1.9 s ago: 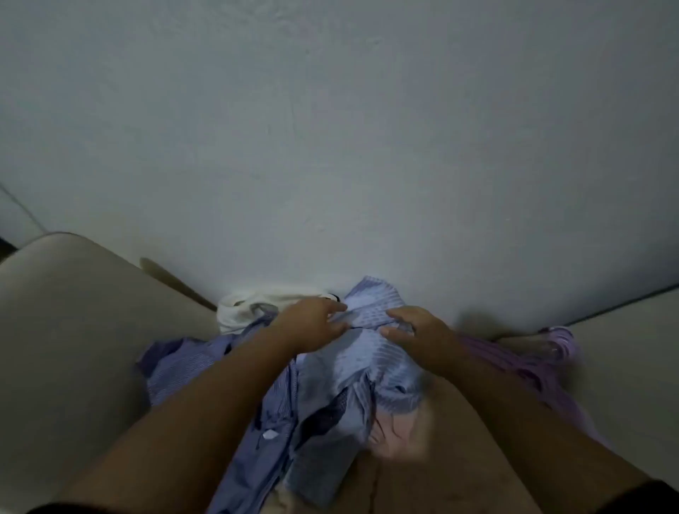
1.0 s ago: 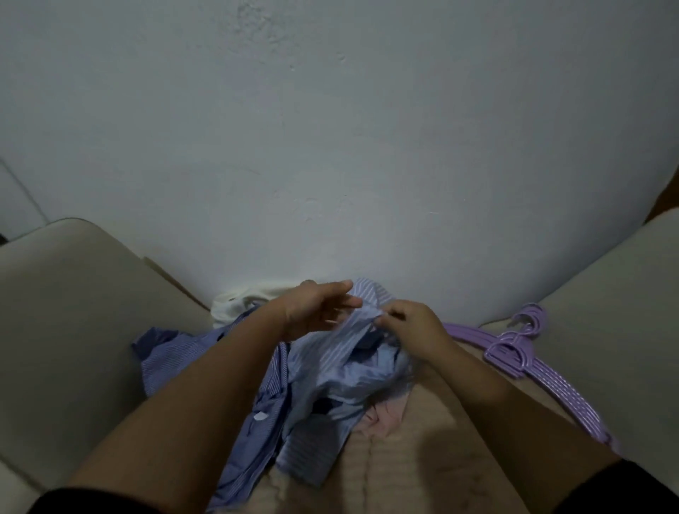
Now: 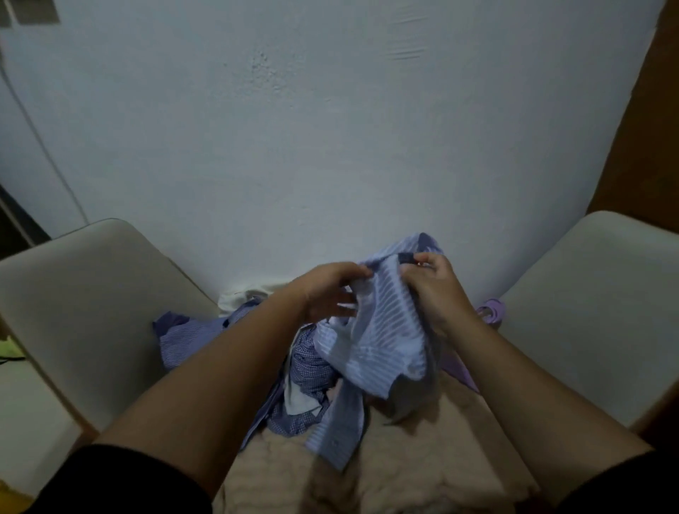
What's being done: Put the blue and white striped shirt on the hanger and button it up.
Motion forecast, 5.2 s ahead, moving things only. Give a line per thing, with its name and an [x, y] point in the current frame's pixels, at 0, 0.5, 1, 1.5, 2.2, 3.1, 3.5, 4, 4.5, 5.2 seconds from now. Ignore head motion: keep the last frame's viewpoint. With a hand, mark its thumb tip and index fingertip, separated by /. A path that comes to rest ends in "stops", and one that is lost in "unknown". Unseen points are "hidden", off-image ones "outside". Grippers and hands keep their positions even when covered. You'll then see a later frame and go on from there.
light blue and white striped shirt: [382, 334] [390, 316] [418, 279] [433, 269] [415, 237] [360, 343] [354, 382] [355, 419] [353, 436] [353, 436]
left hand: [370, 276]/[375, 281] [387, 227]/[397, 233] [388, 227]/[386, 251] [355, 234]/[375, 219] [308, 134]/[324, 87] [284, 259]/[305, 234] [307, 316]/[315, 310] [378, 368]/[371, 355] [380, 378]/[371, 357] [378, 378]/[370, 354]
right hand: [399, 264]/[407, 258] [416, 323]/[401, 313] [428, 188]/[410, 187] [489, 180]/[458, 148] [549, 102]/[537, 54] [438, 263]/[436, 236] [411, 327]/[413, 307] [465, 365]/[480, 356] [485, 403]/[512, 401] [482, 408]/[514, 385]

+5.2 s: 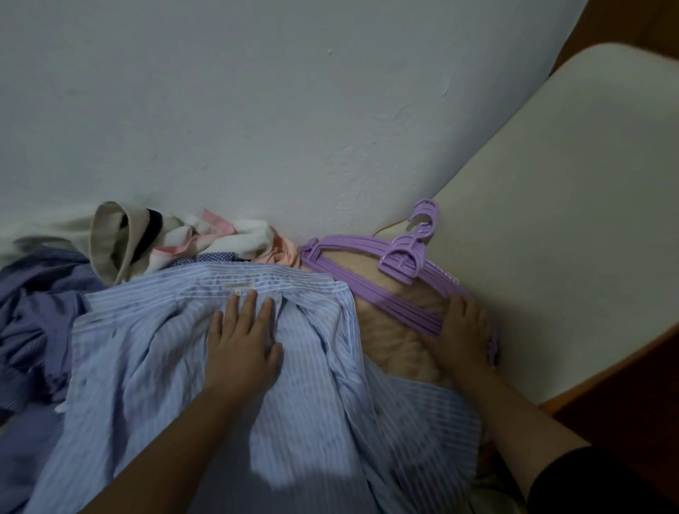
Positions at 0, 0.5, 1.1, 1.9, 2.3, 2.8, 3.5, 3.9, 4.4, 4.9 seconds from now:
light blue and white striped shirt: [255, 413] [255, 413] [261, 432] [241, 457] [250, 449] [266, 430] [252, 420] [245, 441] [246, 450] [259, 449]
purple plastic hanger: [401, 260] [364, 251] [308, 296] [217, 318] [211, 324] [209, 323] [195, 285] [207, 324] stops
left hand: [277, 344]/[264, 306] [200, 340]/[179, 294] [113, 336]/[104, 301] [102, 359]/[87, 319] [147, 386]/[108, 349] [195, 398]/[175, 314] [202, 346]/[167, 282] [142, 454]/[128, 441] [166, 497]/[162, 478] [213, 461]/[220, 439]
right hand: [413, 346]/[450, 312] [390, 348]/[420, 289] [370, 387]/[382, 317] [283, 376]/[294, 304] [255, 369]/[297, 307] [330, 324]/[330, 342] [260, 337]/[250, 318] [269, 421]/[255, 406] [257, 469]/[259, 432] [264, 443]/[268, 407]

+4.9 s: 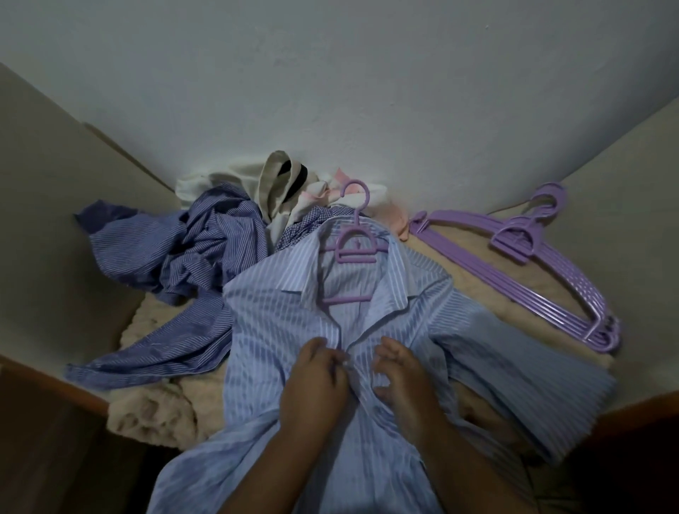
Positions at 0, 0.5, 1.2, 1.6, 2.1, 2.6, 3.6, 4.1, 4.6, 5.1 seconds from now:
light blue and white striped shirt: [350, 382] [345, 353] [345, 349] [349, 349] [347, 354] [341, 354] [344, 362] [340, 373] [341, 374] [337, 379]
left hand: [333, 358]/[337, 346] [317, 289]/[316, 274] [341, 291]/[333, 273] [346, 280]/[345, 266] [350, 285]/[345, 268] [328, 280]/[343, 263] [343, 310]/[328, 283] [318, 335]/[307, 303] [333, 326]/[309, 297] [322, 315]/[301, 296]
right hand: [374, 357]/[377, 333] [379, 289]/[379, 270] [351, 266]/[350, 275] [348, 268]/[347, 272] [351, 278]/[346, 278] [348, 287]/[351, 274] [362, 310]/[361, 294] [346, 329]/[346, 316] [344, 327]/[338, 331] [338, 322]/[340, 315]

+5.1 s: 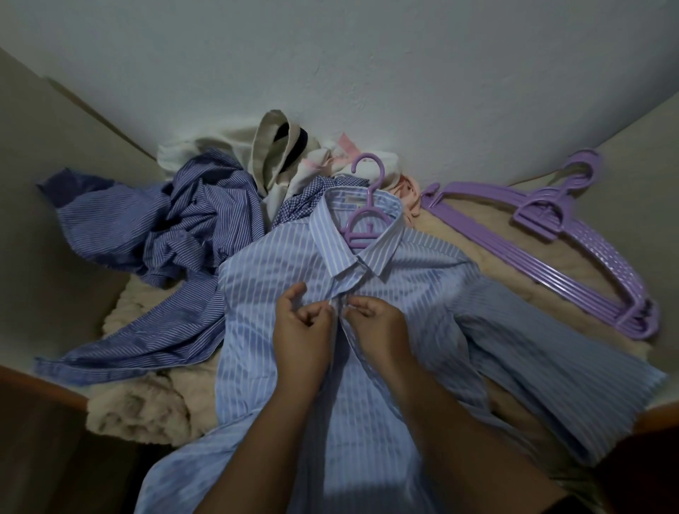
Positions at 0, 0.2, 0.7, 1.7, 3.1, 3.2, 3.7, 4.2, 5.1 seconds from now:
light blue and white striped shirt: [345, 371] [344, 366] [350, 368] [347, 371] [351, 373] [352, 374] [352, 374] [349, 382] [349, 393]
left hand: [327, 301]/[304, 279] [330, 299]/[307, 279] [343, 297]/[319, 277] [333, 293]/[319, 277] [356, 305]/[341, 294] [355, 305]/[339, 293] [349, 312]/[333, 302] [337, 369]/[322, 361] [345, 357]/[329, 345]
right hand: [346, 308]/[347, 299] [348, 299]/[344, 304] [357, 303]/[358, 306] [357, 297]/[357, 307] [363, 300]/[375, 297] [365, 300]/[378, 299] [362, 306]/[358, 303] [368, 375]/[367, 358] [361, 360]/[373, 338]

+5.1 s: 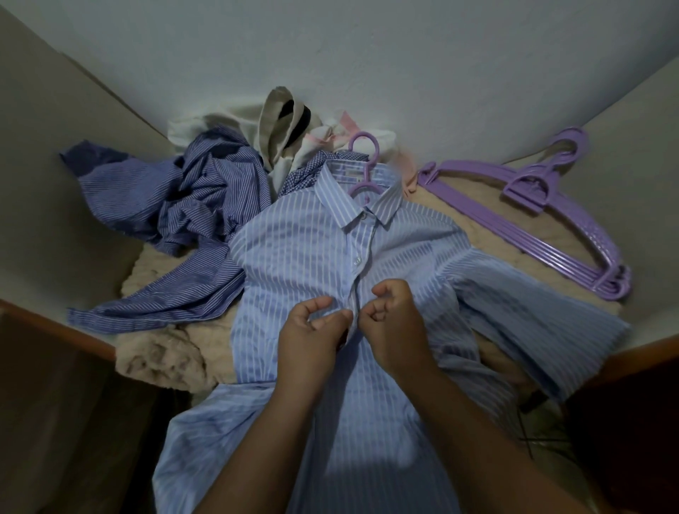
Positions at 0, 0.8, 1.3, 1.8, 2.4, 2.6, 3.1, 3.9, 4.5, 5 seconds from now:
light blue and white striped shirt: [350, 339] [353, 338] [353, 340] [356, 342] [360, 337] [360, 342] [359, 356] [359, 348] stops
left hand: [347, 307]/[332, 296] [347, 303]/[338, 292] [346, 300]/[337, 292] [361, 315]/[341, 293] [350, 302]/[333, 288] [356, 329]/[336, 308] [308, 360]/[304, 322] [347, 375]/[343, 343] [351, 364]/[339, 334] [361, 353]/[344, 328]
right hand: [361, 313]/[372, 292] [368, 308]/[373, 289] [368, 310]/[385, 294] [363, 306]/[354, 294] [374, 297]/[382, 291] [376, 312]/[383, 300] [418, 378]/[413, 369] [377, 373]/[380, 360] [374, 362]/[392, 341] [383, 358]/[390, 339]

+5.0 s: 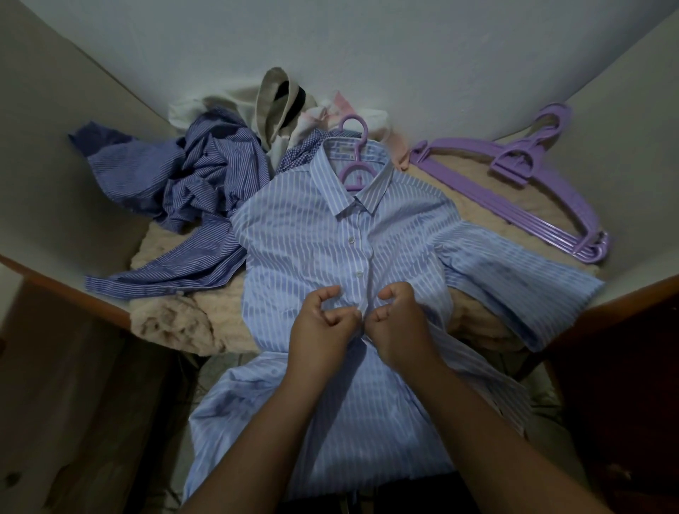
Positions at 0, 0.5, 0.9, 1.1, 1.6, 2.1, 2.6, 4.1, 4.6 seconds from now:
left hand: [355, 309]/[340, 287] [350, 311]/[338, 294] [352, 311]/[334, 294] [355, 313]/[336, 293] [366, 310]/[342, 283] [361, 304]/[340, 280] [354, 304]/[336, 289] [358, 334]/[336, 286] [342, 313]/[334, 286]
right hand: [376, 316]/[382, 297] [371, 314]/[383, 292] [366, 310]/[371, 284] [355, 304]/[372, 286] [363, 294]/[377, 273] [359, 292]/[372, 278] [364, 298]/[362, 284] [381, 330]/[385, 306] [369, 304]/[373, 287]

